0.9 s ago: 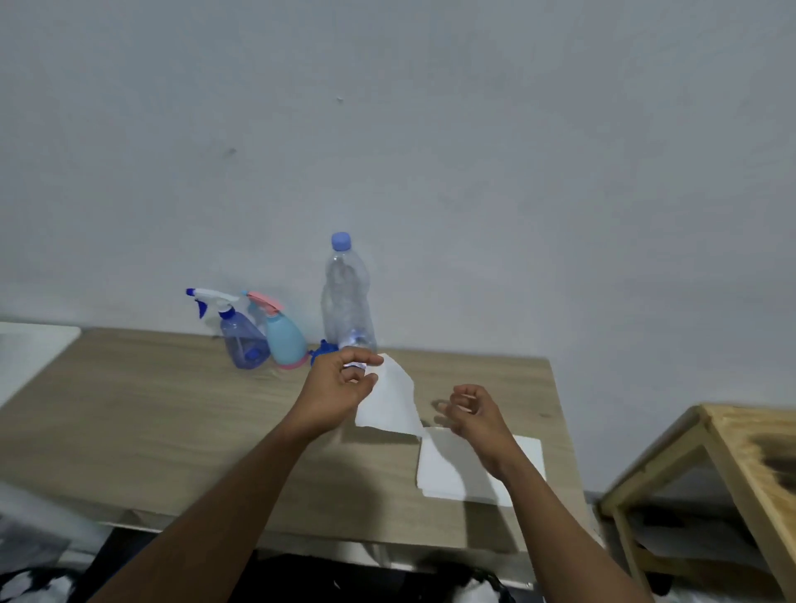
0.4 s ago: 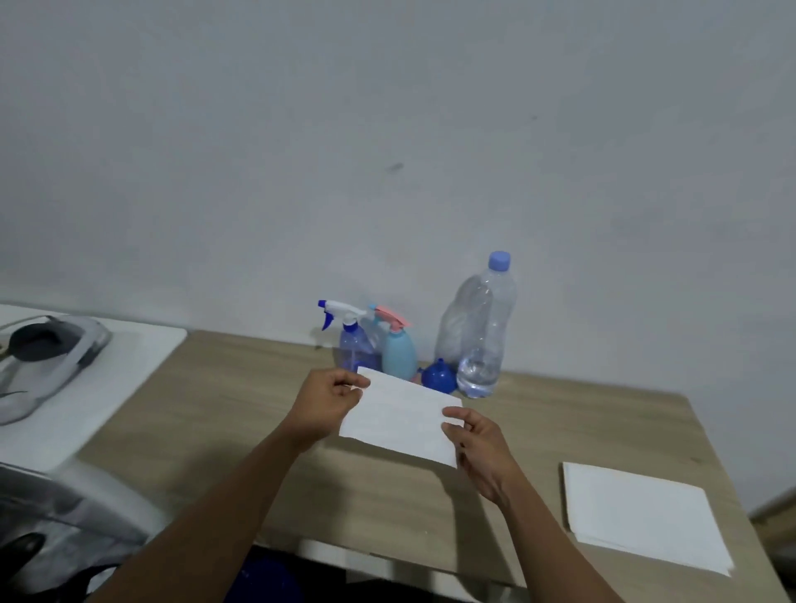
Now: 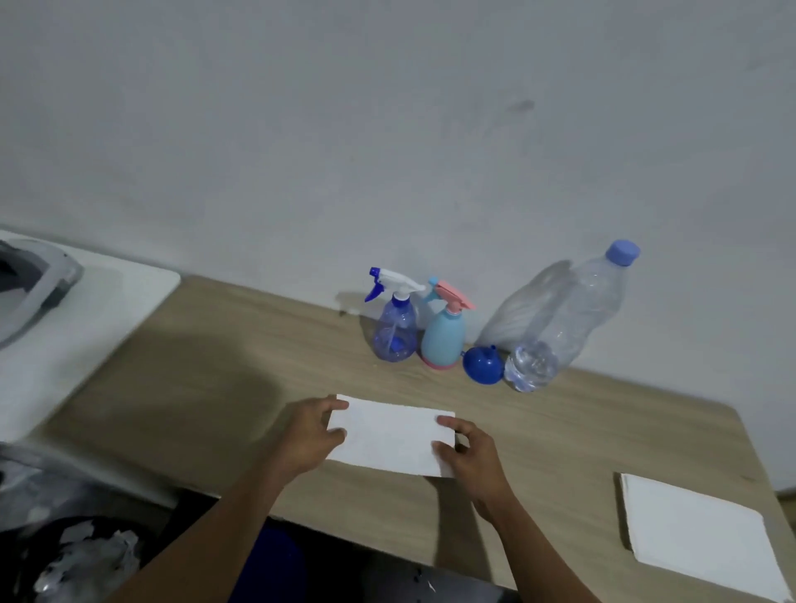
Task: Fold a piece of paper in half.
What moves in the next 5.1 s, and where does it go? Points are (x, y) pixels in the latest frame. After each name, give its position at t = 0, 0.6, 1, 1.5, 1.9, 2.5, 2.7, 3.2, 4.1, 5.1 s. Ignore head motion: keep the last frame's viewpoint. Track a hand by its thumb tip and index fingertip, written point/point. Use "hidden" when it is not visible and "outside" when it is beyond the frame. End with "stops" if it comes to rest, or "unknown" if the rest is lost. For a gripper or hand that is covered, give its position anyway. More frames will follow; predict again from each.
white paper sheet: (392, 436) (363, 403) (365, 407) (464, 432) (533, 481) (523, 562) (474, 555) (370, 510) (369, 506) outside
left hand: (339, 437)/(348, 410) (350, 412)/(342, 382) (353, 423)/(342, 392) (455, 443)/(442, 403) (522, 495)/(511, 448) (512, 581)/(499, 520) (464, 575)/(453, 514) (358, 534)/(348, 472) (319, 501)/(333, 474) outside
right hand: (435, 446)/(436, 421) (376, 399)/(386, 374) (374, 409)/(388, 380) (475, 435)/(486, 405) (548, 489)/(561, 458) (540, 573)/(548, 549) (492, 565)/(502, 542) (385, 513)/(403, 469) (421, 523)/(408, 493) outside

